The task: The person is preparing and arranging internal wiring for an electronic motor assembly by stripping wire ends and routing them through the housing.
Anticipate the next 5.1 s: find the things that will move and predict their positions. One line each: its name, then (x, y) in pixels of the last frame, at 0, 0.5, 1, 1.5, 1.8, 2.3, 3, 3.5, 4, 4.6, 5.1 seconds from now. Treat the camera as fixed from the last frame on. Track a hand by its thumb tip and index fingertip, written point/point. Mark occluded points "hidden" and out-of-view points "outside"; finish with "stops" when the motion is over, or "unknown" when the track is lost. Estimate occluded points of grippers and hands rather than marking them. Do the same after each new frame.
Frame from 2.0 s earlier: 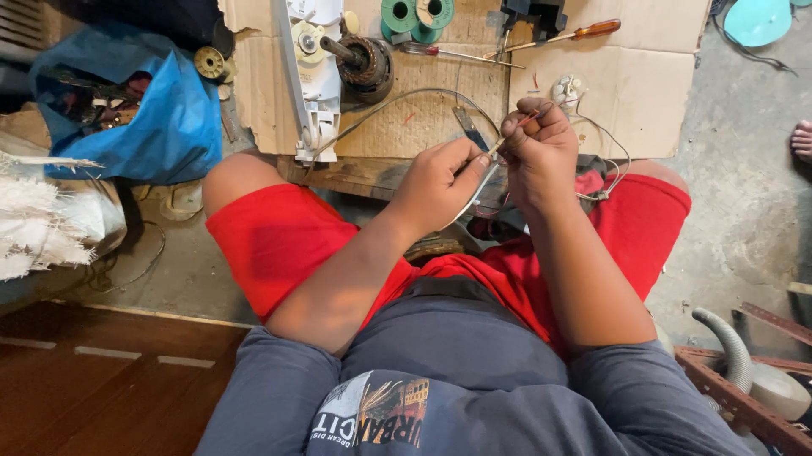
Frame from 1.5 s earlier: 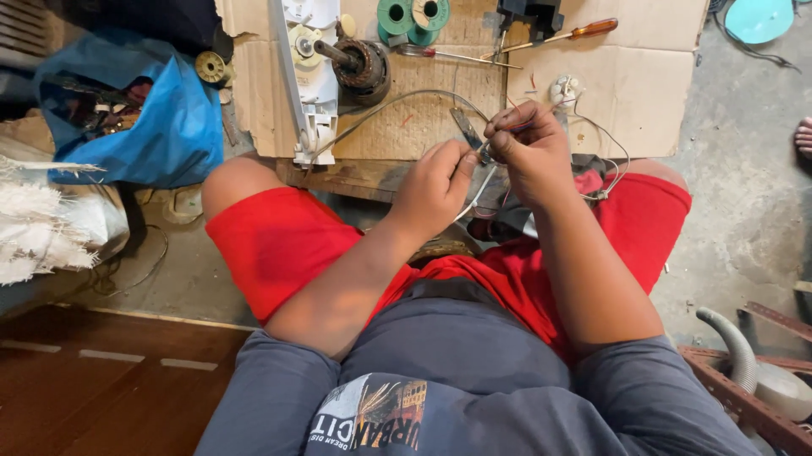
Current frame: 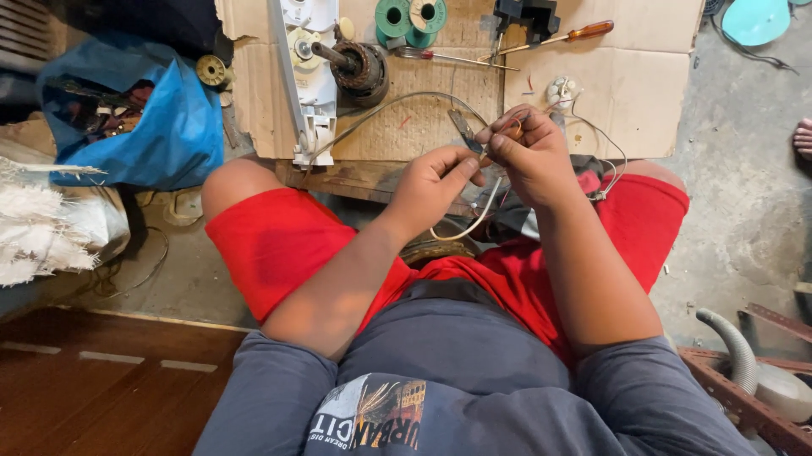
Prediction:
gray-white cable with exposed wires: (492, 196) (473, 197) (483, 189) (491, 194) (498, 199) (493, 206) (501, 199) stops
left hand: (471, 163)/(484, 170) (484, 175)/(477, 171) (476, 159)/(483, 167) (477, 161)/(483, 172) (482, 165)/(489, 178) (465, 195)/(473, 201) (447, 153)/(462, 163) (453, 156)/(466, 160) (464, 164)/(476, 171) (466, 164)/(484, 173) (466, 162)/(477, 178)
right hand: (493, 137)/(501, 124) (483, 143)/(502, 128) (499, 126)/(522, 106) (490, 132)/(508, 105) (515, 118)/(543, 95) (696, 55)/(706, 39) (529, 102)/(543, 87) (479, 133)/(475, 114) (485, 132)/(490, 116) (491, 129)/(492, 112) (477, 151)/(482, 119)

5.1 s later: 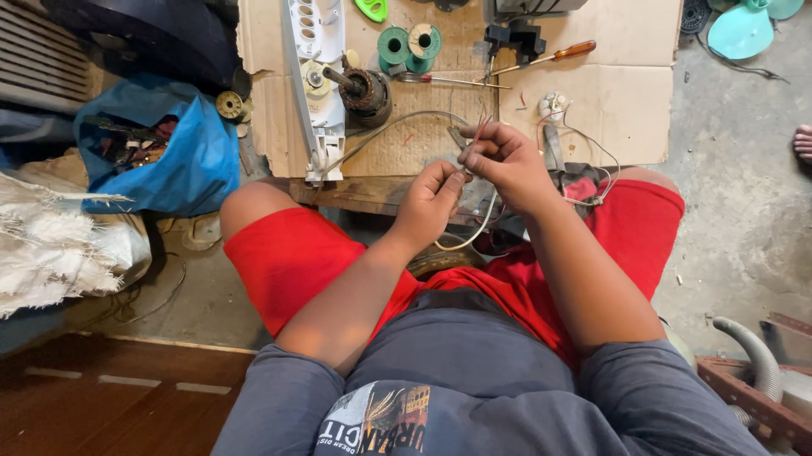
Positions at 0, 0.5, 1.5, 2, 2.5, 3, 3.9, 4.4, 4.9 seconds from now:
gray-white cable with exposed wires: (491, 205) (494, 203) (486, 215) (471, 229) stops
left hand: (458, 171)/(469, 184) (467, 176)/(478, 186) (449, 183)/(464, 195) (443, 180)/(440, 169) (422, 171)/(427, 171) (412, 167)/(417, 172) (439, 174)/(439, 172) (433, 168)/(435, 162) (434, 172)/(437, 161)
right hand: (468, 159)/(471, 131) (508, 125)/(527, 94) (460, 164)/(467, 156) (439, 190)/(449, 179) (442, 183)/(452, 175) (444, 180)/(454, 175) (437, 185)/(449, 180) (445, 176)/(453, 169) (454, 169)/(462, 163)

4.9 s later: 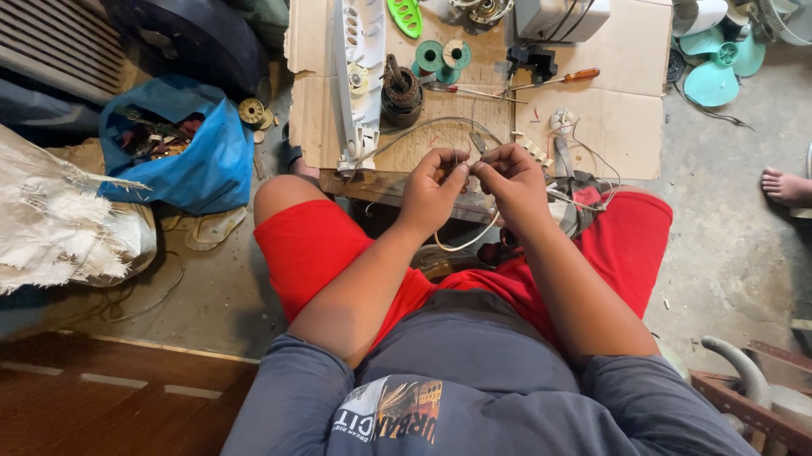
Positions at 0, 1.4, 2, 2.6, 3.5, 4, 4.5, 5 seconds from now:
gray-white cable with exposed wires: (495, 219) (491, 222) (501, 213) (499, 218) (488, 227) (486, 233) stops
dark-handled utility knife: (480, 143) (480, 143) (480, 143) (483, 156) (474, 163) (465, 163) (461, 164) (466, 169)
left hand: (464, 167)/(467, 158) (458, 162)/(452, 163) (470, 168)/(469, 162) (458, 165)/(457, 157) (452, 167)/(450, 157) (451, 169)/(450, 160) (456, 165)/(447, 161) (457, 161)/(444, 165)
right hand: (480, 167)/(487, 161) (477, 159)/(479, 144) (482, 157)/(483, 149) (481, 159)/(486, 142) (475, 171)/(475, 160) (467, 174)/(473, 170) (465, 176)/(472, 172) (467, 182)/(473, 179)

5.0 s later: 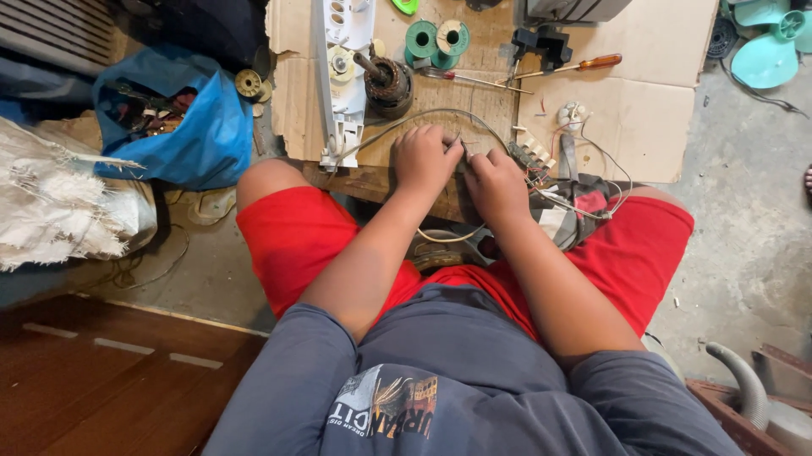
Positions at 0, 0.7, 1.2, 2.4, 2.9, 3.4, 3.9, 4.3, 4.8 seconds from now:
dark-handled utility knife: (468, 155) (482, 156) (486, 136) (482, 148) (468, 143) (465, 142) (463, 135) (463, 133) (470, 145)
left hand: (459, 143)/(445, 146) (459, 142)/(445, 144) (458, 143)/(448, 137) (461, 140)/(449, 135) (461, 140)/(451, 135) (459, 142)/(451, 135) (458, 132)/(448, 130) (460, 136)/(450, 132) (464, 137)/(450, 138)
right hand: (468, 168)/(474, 166) (477, 164)/(482, 160) (480, 143)/(486, 133) (480, 159)/(488, 158) (469, 152)/(467, 140) (468, 152)/(468, 143) (463, 150)/(468, 140) (465, 151)/(467, 141) (470, 160)/(475, 150)

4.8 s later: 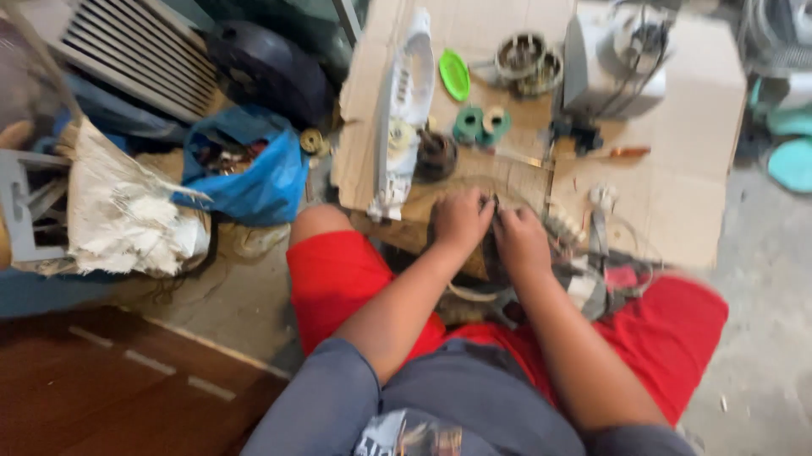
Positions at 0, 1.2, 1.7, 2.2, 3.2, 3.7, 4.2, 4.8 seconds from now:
gray-white cable with exposed wires: (495, 295) (500, 284) (503, 281) (503, 279) (504, 280) (495, 283) (503, 279) (507, 276)

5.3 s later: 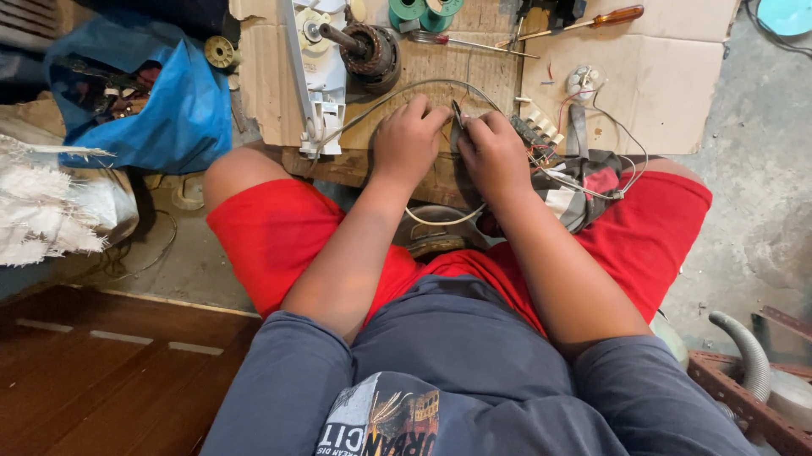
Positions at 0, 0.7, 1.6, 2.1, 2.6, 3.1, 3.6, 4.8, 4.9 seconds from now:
gray-white cable with exposed wires: (481, 209) (477, 211) (479, 209) (477, 212) (470, 215) (480, 207) (478, 210) (466, 220) (467, 220)
dark-handled utility knife: (461, 122) (460, 126) (458, 120) (460, 119) (457, 130) (470, 129) (456, 119) (460, 148) (460, 151)
right hand: (464, 134)/(463, 124) (462, 147)/(464, 133) (462, 134)/(460, 122) (461, 135)/(461, 121) (458, 145)/(459, 135) (470, 139)/(470, 132) (459, 133)/(459, 122) (461, 164)/(462, 156) (461, 169)/(464, 166)

